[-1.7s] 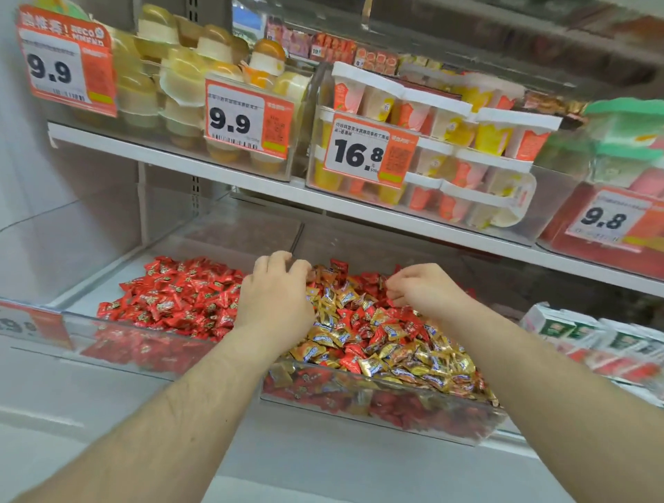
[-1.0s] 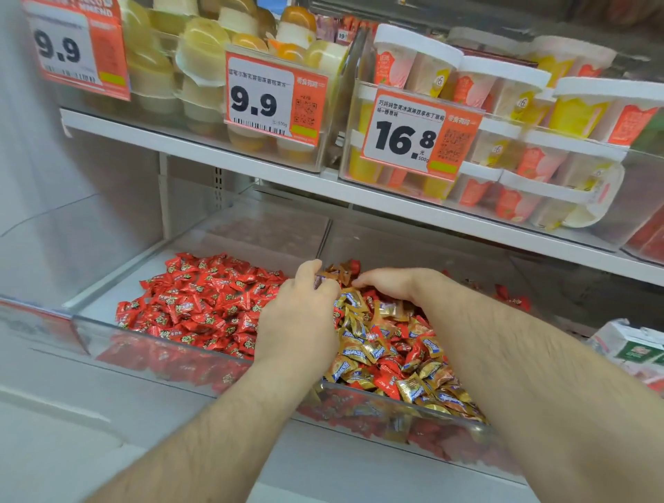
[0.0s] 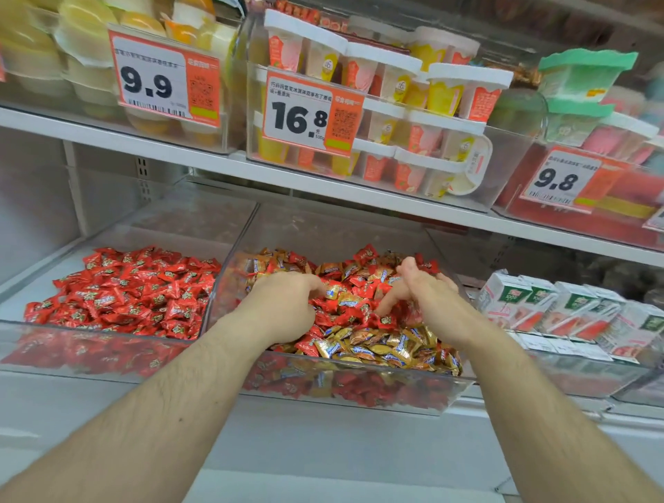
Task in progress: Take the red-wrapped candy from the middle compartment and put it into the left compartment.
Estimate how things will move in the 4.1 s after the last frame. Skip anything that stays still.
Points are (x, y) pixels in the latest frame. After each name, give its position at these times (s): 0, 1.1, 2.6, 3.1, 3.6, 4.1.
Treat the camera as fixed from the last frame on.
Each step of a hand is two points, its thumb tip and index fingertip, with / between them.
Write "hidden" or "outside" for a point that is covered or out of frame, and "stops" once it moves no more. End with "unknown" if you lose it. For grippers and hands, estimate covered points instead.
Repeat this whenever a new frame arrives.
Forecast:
red-wrapped candy: hidden (359, 308) (341, 277) (188, 247) (119, 259) hidden
handful of red-wrapped candies: hidden (412, 315) (429, 279) (294, 256) (159, 250) hidden
left hand: (309, 301)/(328, 286) (372, 320)/(365, 311) (339, 268)/(337, 282) (179, 231)/(173, 249) (123, 270)/(132, 251) (155, 255)/(178, 215)
right hand: (406, 253)/(374, 316) (403, 320)/(433, 327) (410, 277)/(425, 285) (268, 264)/(274, 283) (153, 263)/(162, 268) (199, 262)/(185, 254)

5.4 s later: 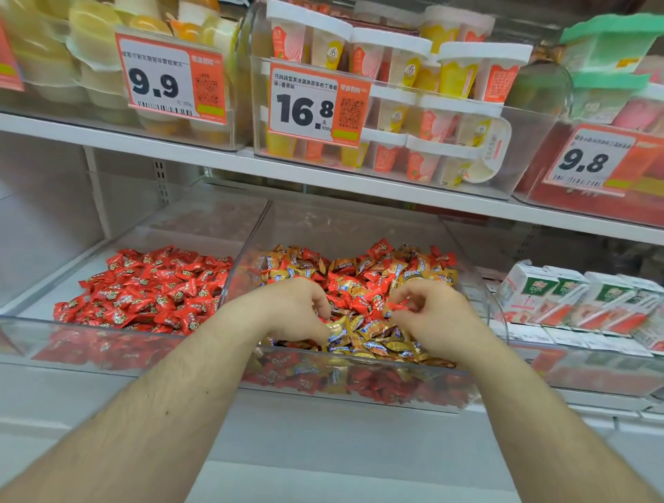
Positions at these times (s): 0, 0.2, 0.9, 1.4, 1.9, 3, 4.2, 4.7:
handful of red-wrapped candies: (396, 306) (423, 279) (427, 277) (429, 275) (438, 293) (403, 272) hidden hidden
handful of red-wrapped candies: hidden (306, 302) (319, 316) (328, 325) (330, 288) (333, 298) hidden hidden
left hand: (326, 338)/(332, 318) (313, 322)/(317, 304) (334, 313)/(335, 315) (334, 330)/(340, 310) (326, 287)/(325, 293) (341, 299)/(331, 281) (92, 283)/(119, 242) (87, 298)/(93, 248)
right hand: (393, 311)/(389, 309) (429, 289)/(416, 278) (378, 315)/(373, 320) (425, 275)/(412, 273) (425, 267)/(420, 270) (407, 269)/(404, 275) (158, 259)/(166, 258) (137, 266)/(102, 260)

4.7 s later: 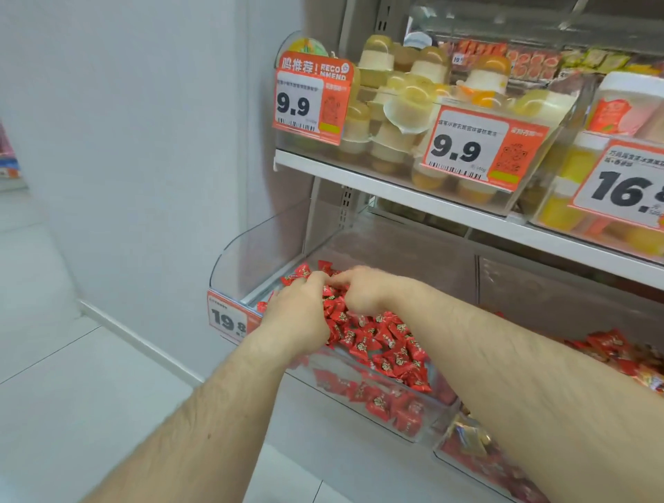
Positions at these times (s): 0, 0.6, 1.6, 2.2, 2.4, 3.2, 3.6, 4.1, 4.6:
left hand: (321, 317)/(328, 273) (389, 315)/(410, 275) (587, 425)/(653, 435) (532, 371)/(564, 387) (584, 411)/(612, 423) outside/(616, 436) (536, 370)/(544, 346) (644, 497)/(589, 412) (543, 368)/(548, 339)
right hand: (357, 297)/(323, 282) (420, 311)/(388, 292) (660, 499)/(650, 438) outside outside (651, 408)/outside (633, 347)/(630, 358) (659, 428)/outside (642, 316)/(610, 342)

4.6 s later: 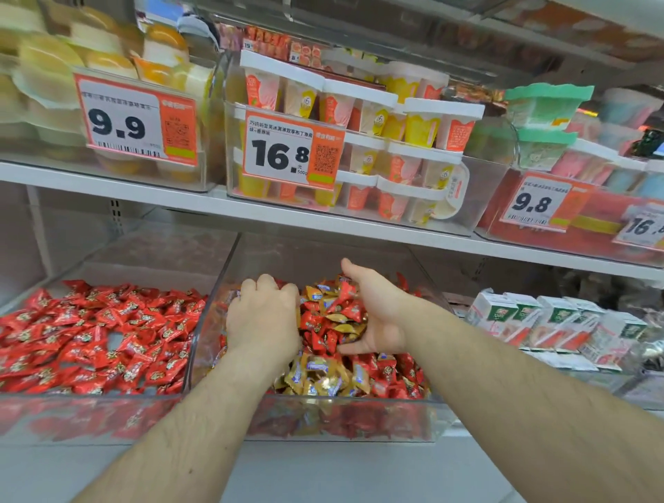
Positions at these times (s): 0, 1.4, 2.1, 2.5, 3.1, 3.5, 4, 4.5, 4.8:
handful of red-wrapped candies: hidden (307, 309) (310, 314) (315, 326) (323, 344) (304, 325) (279, 307) (119, 296) (52, 327)
handful of red-wrapped candies: hidden hidden (403, 352) (402, 342) (397, 339) (393, 337) (330, 319) (238, 294) (130, 307)
left hand: (288, 321)/(291, 294) (323, 323)/(304, 334) (318, 310)/(329, 319) (348, 349)/(317, 343) (320, 349)/(319, 338) (319, 334)/(306, 325) (306, 318)/(289, 311) (134, 281)/(140, 280) (36, 285)/(72, 294)
right hand: (333, 256)/(337, 281) (393, 345)/(397, 356) (419, 354)/(398, 350) (386, 334)/(370, 322) (383, 319)/(398, 328) (383, 330)/(371, 321) (354, 338)/(370, 344) (218, 270)/(204, 289) (114, 294)/(108, 302)

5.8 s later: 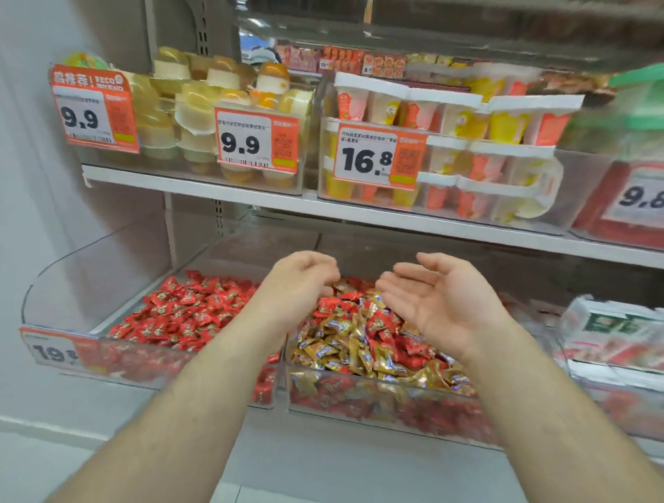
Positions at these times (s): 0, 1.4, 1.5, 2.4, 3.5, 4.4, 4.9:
handful of red-wrapped candies: hidden (466, 334) (468, 336) (487, 356) (488, 333) (427, 319) (264, 289)
handful of red-wrapped candies: hidden hidden hidden hidden hidden (323, 290) (200, 288)
left hand: (333, 264)/(340, 263) (388, 323)/(388, 314) (390, 325)/(386, 313) (380, 328)/(391, 316) (396, 334)/(397, 324) (337, 267)/(340, 278) (206, 288)/(196, 290)
right hand: (412, 261)/(390, 273) (440, 305)/(449, 320) (417, 334)/(434, 338) (456, 327)/(475, 336) (470, 314)/(460, 312) (440, 276)/(394, 295) (247, 250)/(248, 272)

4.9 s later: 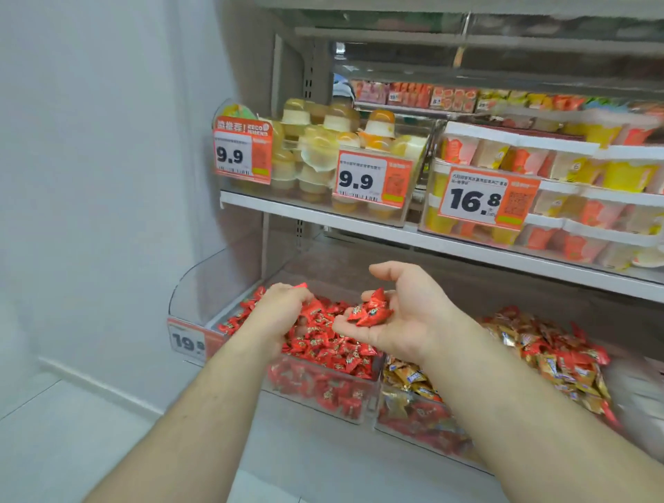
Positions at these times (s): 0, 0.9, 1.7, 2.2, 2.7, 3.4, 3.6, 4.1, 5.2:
handful of red-wrapped candies: hidden hidden hidden hidden hidden hidden (561, 416) (612, 363) (543, 423)
left hand: (311, 302)/(306, 304) (468, 328)/(488, 304) (477, 362)/(478, 338) (434, 351)/(443, 318) (448, 363)/(455, 331) (447, 337)/(469, 327) (482, 362)/(496, 363) (514, 383)/(495, 369) (527, 389)/(515, 369)
right hand: (360, 274)/(353, 293) (519, 328)/(500, 334) (511, 316)/(521, 329) (479, 334)/(478, 347) (562, 375)/(563, 383) (554, 402)/(531, 362) (549, 417)/(528, 363) (617, 370)/(609, 338) (541, 428)/(547, 395)

